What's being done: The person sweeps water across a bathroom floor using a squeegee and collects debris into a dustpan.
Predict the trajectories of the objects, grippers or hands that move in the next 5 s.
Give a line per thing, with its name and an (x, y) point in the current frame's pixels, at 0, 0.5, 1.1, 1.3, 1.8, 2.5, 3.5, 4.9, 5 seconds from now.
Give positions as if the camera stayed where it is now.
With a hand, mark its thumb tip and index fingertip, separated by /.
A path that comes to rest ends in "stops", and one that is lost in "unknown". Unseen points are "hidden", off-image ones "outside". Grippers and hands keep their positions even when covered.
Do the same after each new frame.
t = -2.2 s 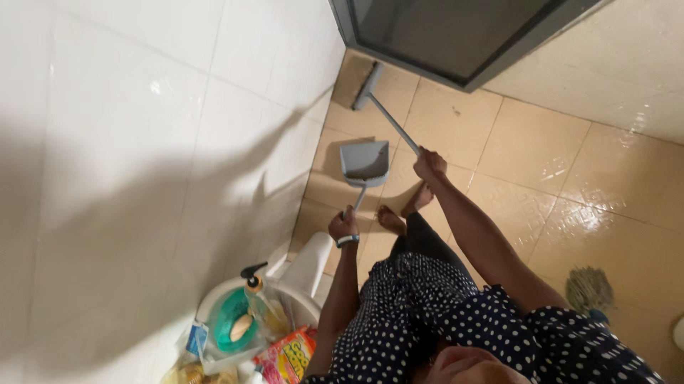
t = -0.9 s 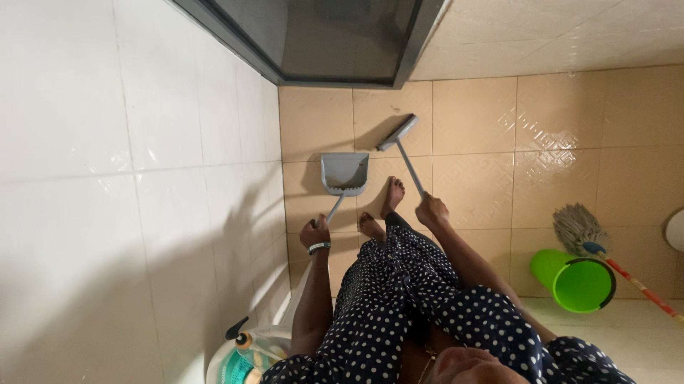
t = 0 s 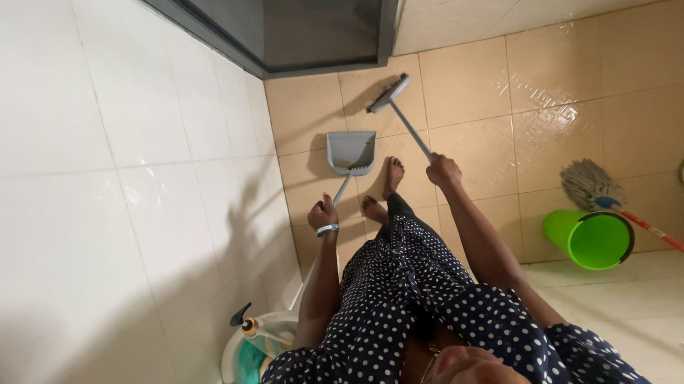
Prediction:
grey long-handled broom: (403, 118) (422, 145) (415, 167) (425, 168) (434, 176) (529, 236) (462, 181) (462, 178) (455, 187)
grey long-handled dustpan: (351, 159) (347, 172) (343, 185) (346, 181) (355, 176) (402, 181) (400, 197) stops
left hand: (325, 190)/(327, 207) (324, 202)/(325, 218) (316, 210)/(318, 225) (314, 211)/(316, 225) (313, 210)/(317, 222) (347, 208)/(347, 218) (360, 221)/(356, 236) (393, 212)/(380, 222) (395, 213)/(383, 223)
right hand: (433, 166)/(432, 160) (439, 187)/(442, 182) (445, 218)/(444, 208) (452, 221)/(450, 209) (456, 230)/(459, 221) (546, 274)/(543, 277) (477, 218)/(479, 213) (475, 213)/(474, 212) (476, 221)/(475, 218)

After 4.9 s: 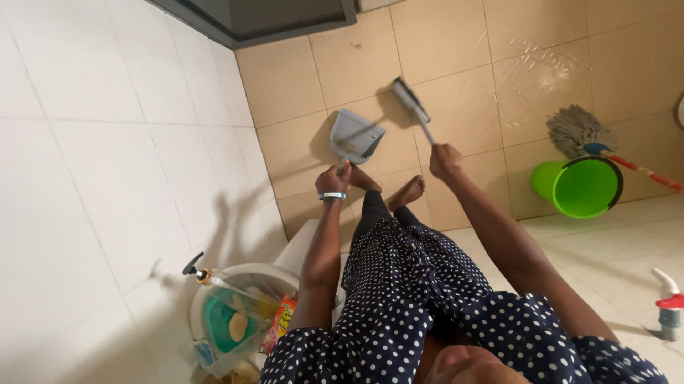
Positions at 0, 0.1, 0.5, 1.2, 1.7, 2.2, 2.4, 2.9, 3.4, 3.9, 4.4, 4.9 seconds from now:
grey long-handled broom: (421, 122) (415, 132) (432, 121) (393, 166) (418, 140) (380, 190) (392, 179) (424, 164) (420, 185) (408, 190) (416, 162) (422, 159)
grey long-handled dustpan: (354, 141) (354, 144) (357, 148) (349, 146) (344, 164) (339, 166) (344, 171) (351, 150) (307, 131) (298, 137) (321, 142) (345, 129)
left hand: (349, 160)/(339, 172) (352, 162)/(342, 174) (357, 162)/(346, 172) (353, 153)/(342, 163) (339, 178)/(330, 190) (336, 179)/(328, 188) (316, 184)/(313, 200) (302, 185)/(305, 201) (277, 184)/(285, 201) (265, 189)/(274, 207) (278, 184)/(284, 200) (299, 164)/(298, 185)
right hand: (436, 158)/(437, 157) (438, 165)/(438, 164) (455, 159)/(456, 155) (431, 197)/(430, 195) (430, 183)/(432, 183) (417, 225)/(416, 219) (437, 221)/(430, 208) (468, 216)/(478, 205) (449, 231)/(455, 219) (454, 231)/(451, 218) (475, 208)/(470, 193) (480, 170)/(483, 158)

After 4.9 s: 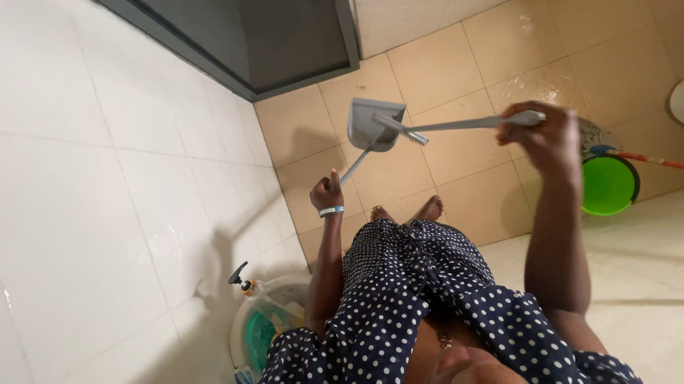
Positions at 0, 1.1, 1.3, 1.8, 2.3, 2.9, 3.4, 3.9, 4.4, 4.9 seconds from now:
grey long-handled broom: (454, 125) (453, 103) (461, 111) (519, 112) (516, 129) (538, 115) (544, 122) (552, 117) (566, 111) (575, 100)
grey long-handled dustpan: (372, 132) (420, 135) (419, 131) (430, 125) (427, 97) (430, 91) (433, 98) (440, 101) (440, 106) (451, 79)
left hand: (333, 169)/(333, 190) (384, 152)/(373, 172) (388, 151)/(379, 169) (417, 120)/(418, 132) (463, 57)/(465, 66) (496, 41)/(489, 64) (489, 53)/(487, 73) (498, 57)/(497, 75) (499, 52)/(498, 68) (504, 40)/(504, 54)
right hand: (509, 122)/(510, 112) (456, 76)/(472, 95) (474, 75)/(483, 95) (531, 102)/(542, 93) (546, 99)/(533, 86) (591, 113)/(534, 94) (584, 128)/(535, 102) (535, 115)/(547, 94) (544, 107)/(559, 86) (554, 97)/(574, 70)

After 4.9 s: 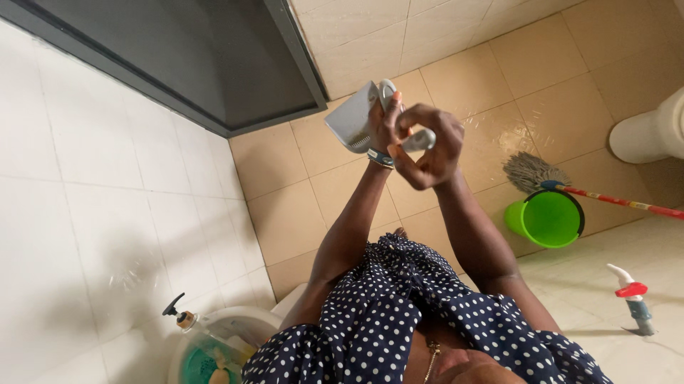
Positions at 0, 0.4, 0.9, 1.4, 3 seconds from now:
grey long-handled broom: (410, 145) (404, 144) (413, 156) (420, 139) (349, 14)
grey long-handled dustpan: (357, 123) (358, 122) (373, 142) (372, 137) (319, 38)
left hand: (395, 92)/(400, 103) (396, 96)/(397, 95) (412, 102)/(412, 114) (416, 105)/(415, 109) unknown
right hand: (395, 142)/(405, 122) (409, 152)/(408, 110) (405, 165)/(411, 148) (408, 138)/(412, 111) (330, 19)/(338, 15)

